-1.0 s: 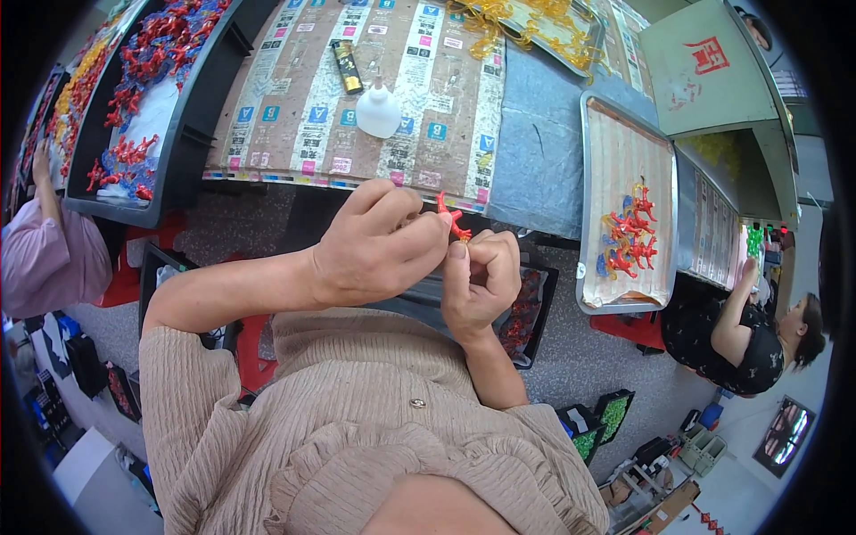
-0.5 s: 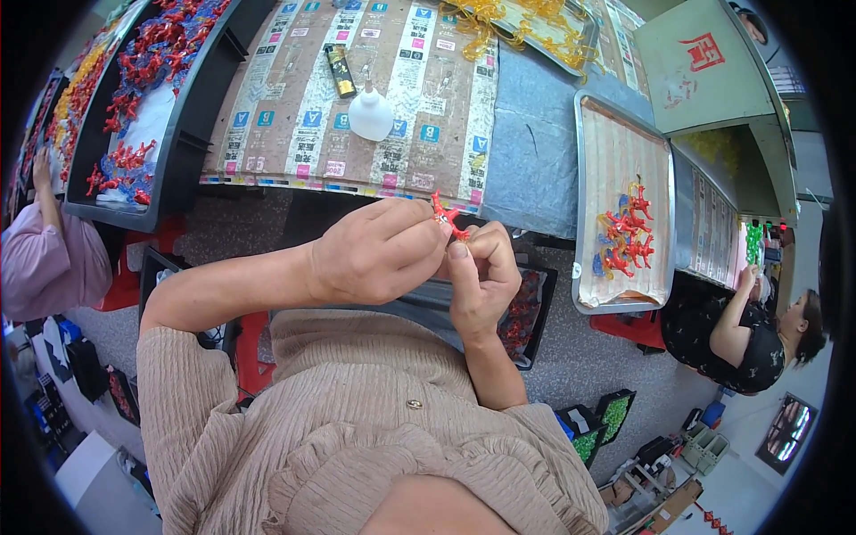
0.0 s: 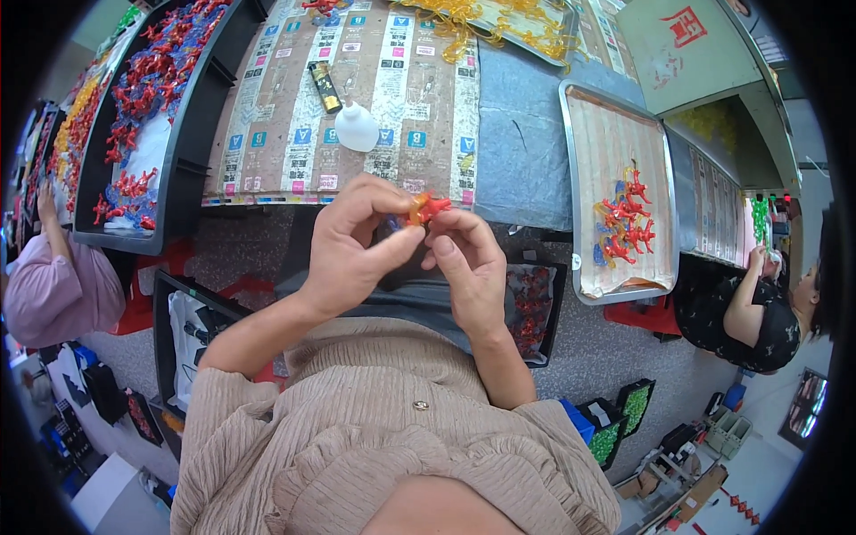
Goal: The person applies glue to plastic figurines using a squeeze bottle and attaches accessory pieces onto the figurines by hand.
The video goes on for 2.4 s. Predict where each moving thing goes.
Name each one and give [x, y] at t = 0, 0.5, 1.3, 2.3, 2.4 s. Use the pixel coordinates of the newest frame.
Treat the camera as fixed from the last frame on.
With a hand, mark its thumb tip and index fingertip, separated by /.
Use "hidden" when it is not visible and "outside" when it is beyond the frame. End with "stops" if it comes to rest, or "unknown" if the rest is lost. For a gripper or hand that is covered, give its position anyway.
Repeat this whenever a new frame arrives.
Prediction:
red plastic figurine with yellow accessory and blue base: [420, 213] [422, 224] [412, 225] stops
left hand: [414, 235]/[413, 212] [412, 246]/[425, 215] [418, 246]/[414, 224] [412, 250]/[405, 230] [410, 249]/[402, 231]
right hand: [434, 244]/[437, 218] [432, 250]/[437, 237] [429, 245]/[425, 231] [427, 244]/[433, 242] [432, 241]/[436, 239]

